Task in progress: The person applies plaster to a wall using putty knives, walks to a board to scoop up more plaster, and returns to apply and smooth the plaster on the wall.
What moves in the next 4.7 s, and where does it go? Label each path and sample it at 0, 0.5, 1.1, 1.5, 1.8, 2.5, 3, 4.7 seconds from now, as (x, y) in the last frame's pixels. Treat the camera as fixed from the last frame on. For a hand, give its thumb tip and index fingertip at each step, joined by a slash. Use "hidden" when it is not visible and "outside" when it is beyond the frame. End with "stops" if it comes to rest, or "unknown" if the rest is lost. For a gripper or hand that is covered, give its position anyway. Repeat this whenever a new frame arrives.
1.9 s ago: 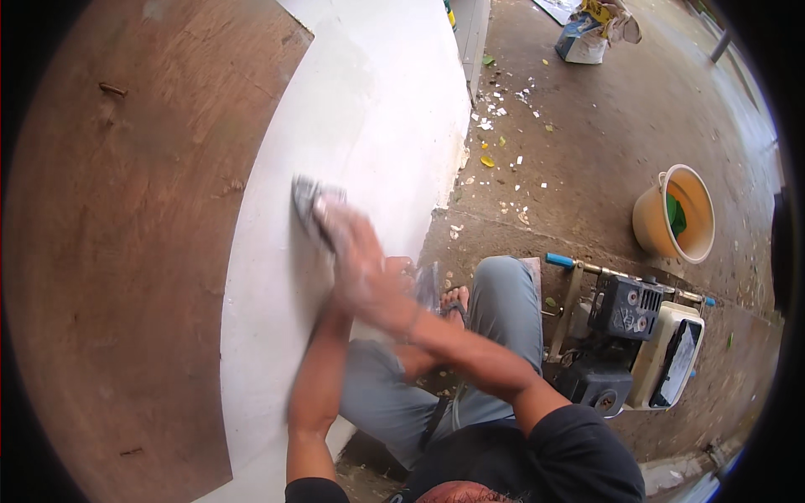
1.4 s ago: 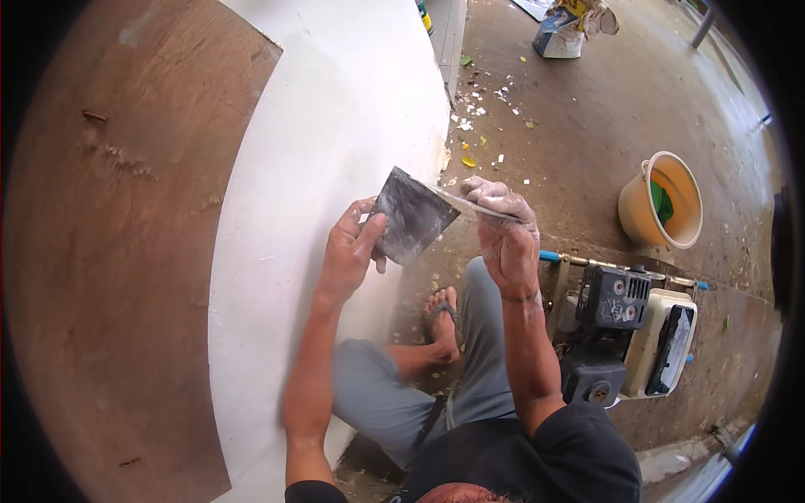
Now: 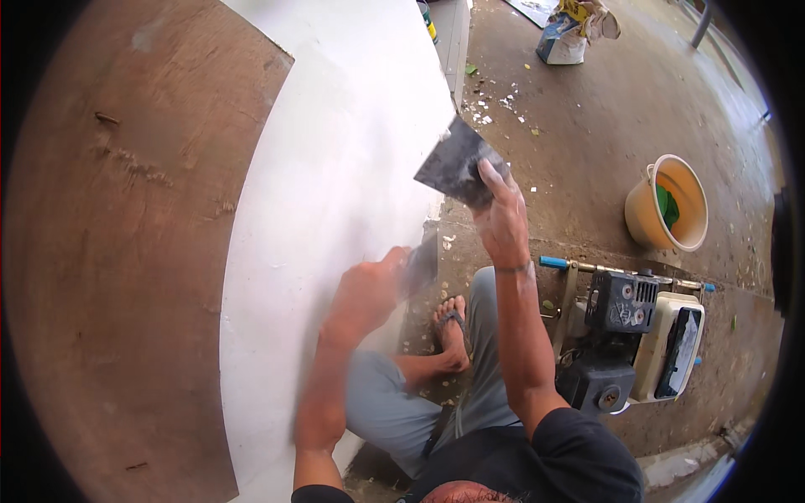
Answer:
metal putty blade: (420, 264) (410, 282) (409, 289) (402, 298) (400, 295) (417, 274) (452, 251) (454, 473)
metal putty blade: (460, 163) (347, 117) (357, 101) (361, 130) (322, 128) (372, 68) (448, 238) outside
left hand: (397, 268)/(402, 255) (397, 271)/(397, 268) (396, 272)/(396, 273) (382, 283)/(381, 281) (387, 279)/(385, 278) (405, 255)/(403, 252) (457, 247)/(453, 242) (428, 494)/(425, 480)
right hand: (481, 163)/(466, 151) (369, 145)/(354, 116) (383, 118)/(367, 97) (367, 138)/(350, 112) (353, 145)/(334, 123) (382, 103)/(368, 75) (452, 258)/(444, 233) outside

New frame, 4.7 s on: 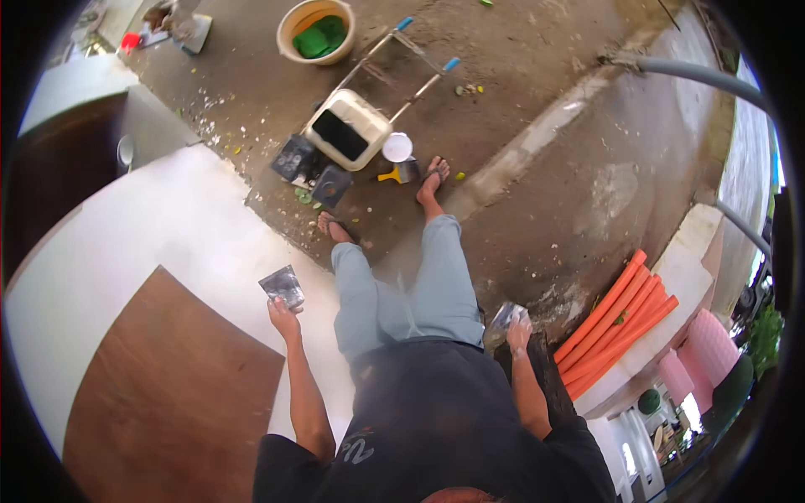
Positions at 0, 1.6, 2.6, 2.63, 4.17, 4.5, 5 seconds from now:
metal putty blade: (282, 288) outside outside outside (159, 40) (174, 50) (177, 53)
metal putty blade: (506, 321) outside hidden hidden (137, 10) (148, 20) (148, 18)
left hand: (277, 300)/(282, 298) outside/(430, 3) outside outside (157, 33)/(167, 32) (172, 46)/(180, 47) (175, 50)/(182, 50)
right hand: (517, 315)/(519, 311) outside unknown

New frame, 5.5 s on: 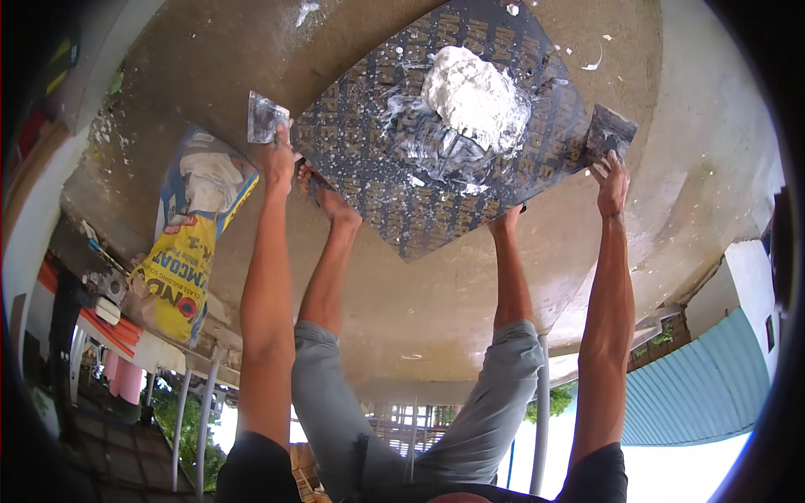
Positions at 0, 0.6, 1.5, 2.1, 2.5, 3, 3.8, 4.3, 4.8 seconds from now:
metal putty blade: (267, 119) (256, 115) (248, 283) (280, 353) (258, 345) (196, 322) (182, 310) (263, 329) (269, 329)
metal putty blade: (609, 135) (590, 139) (661, 111) (275, 212) (184, 236) (136, 253) (129, 264) (156, 285) (157, 299)
dark mixing board with plaster: (443, 123) (429, 128) (401, 214) (293, 322) (250, 317) (186, 301) (177, 295) stops
left hand: (279, 122)/(286, 120) (275, 123)/(272, 120) (268, 291)/(268, 279) (287, 355)/(291, 347) (264, 348)/(267, 342) (195, 324)/(204, 317) (187, 310)/(198, 307) (262, 336)/(273, 328) (270, 338)/(276, 329)
right hand: (614, 151)/(604, 148) (600, 155)/(589, 152) (668, 155)/(657, 118) (312, 241)/(313, 216) (192, 254)/(201, 234) (149, 272)/(150, 256) (138, 278)/(140, 263) (162, 289)/(161, 283) (164, 302)/(158, 300)

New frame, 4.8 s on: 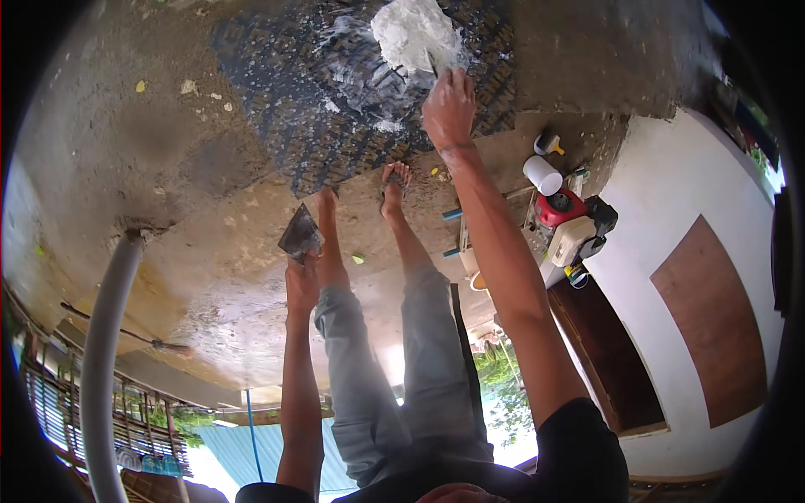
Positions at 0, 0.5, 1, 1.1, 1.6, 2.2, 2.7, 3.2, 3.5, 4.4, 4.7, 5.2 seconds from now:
metal putty blade: (301, 235) (335, 229) (358, 241) (359, 242) (380, 170) (614, 273) (660, 298) (687, 207) (694, 229) (662, 223) (644, 220) (638, 229)
metal putty blade: (439, 64) (424, 68) (451, 64) (415, 76) (481, 129) (661, 296) (652, 280) (601, 296) (677, 264) (651, 261) (630, 234) (636, 239)
left hand: (310, 250)/(307, 244) (337, 249)/(330, 237) (354, 255)/(343, 237) (356, 256)/(344, 237) (364, 180)/(345, 158) (620, 288)/(606, 258) (671, 300)/(670, 274) (701, 211)/(695, 182) (702, 228)/(696, 218) (670, 226)/(664, 215) (651, 221)/(647, 215) (642, 228)/(638, 226)
right hand: (439, 83)/(444, 71) (432, 92)/(414, 71) (459, 79)/(450, 61) (434, 82)/(431, 68) (492, 139)/(481, 123) (652, 326)/(650, 309) (645, 294)/(648, 286) (603, 306)/(599, 296) (673, 272)/(671, 262) (649, 268)/(643, 266) (631, 240)/(626, 237) (636, 241)/(635, 243)

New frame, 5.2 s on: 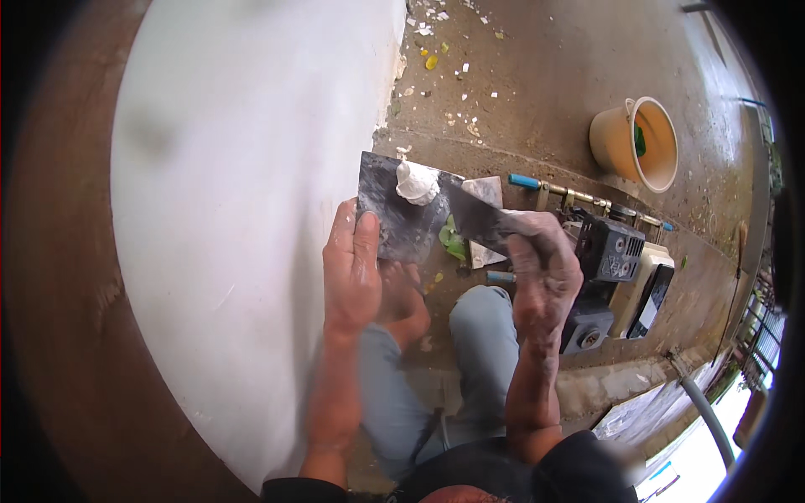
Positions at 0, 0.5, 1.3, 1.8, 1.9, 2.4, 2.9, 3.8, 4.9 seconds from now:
metal putty blade: (402, 209) (390, 238) (348, 311) (348, 315) (351, 315) (371, 323) (369, 323) (367, 321) (373, 328)
metal putty blade: (478, 214) (406, 236) outside outside outside (341, 13) outside (319, 43) outside
left hand: (368, 212)/(386, 206) (359, 239)/(368, 225) (305, 321)/(320, 305) (301, 326)/(309, 311) (301, 324)/(309, 311) (325, 326)/(337, 322) (325, 327)/(336, 317) (324, 325)/(331, 309) (336, 327)/(349, 317)
right hand: (510, 240)/(506, 221) (455, 256)/(428, 239) (403, 1)/outside outside outside (359, 40)/(346, 6) outside/(372, 0) (348, 77)/(326, 40) (339, 14)/outside

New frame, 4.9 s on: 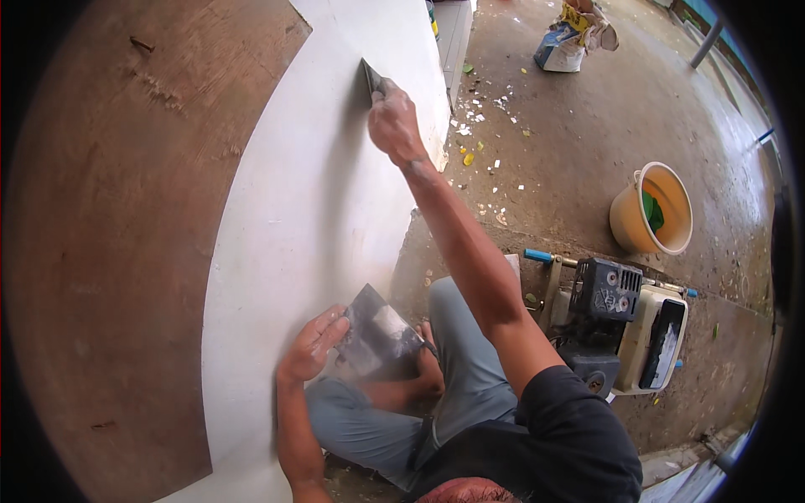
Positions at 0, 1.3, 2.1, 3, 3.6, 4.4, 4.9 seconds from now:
metal putty blade: (376, 333) (375, 337) (377, 334) (356, 307) (358, 296) (353, 300) (349, 307)
metal putty blade: (374, 80) (331, 161) (376, 45) (431, 214) (375, 282) (395, 119) (398, 127)
left hand: (344, 319)/(359, 321) (342, 320)/(352, 325) (344, 321)/(357, 326) (329, 306)/(344, 303) (334, 295)/(339, 282) (311, 298)/(327, 294) (311, 301)/(325, 296)
right hand: (383, 99)/(379, 82) (364, 171)/(345, 142) (389, 63)/(379, 45) (441, 235)/(433, 217) (413, 309)/(387, 284) (401, 135)/(398, 121) (403, 132)/(400, 126)

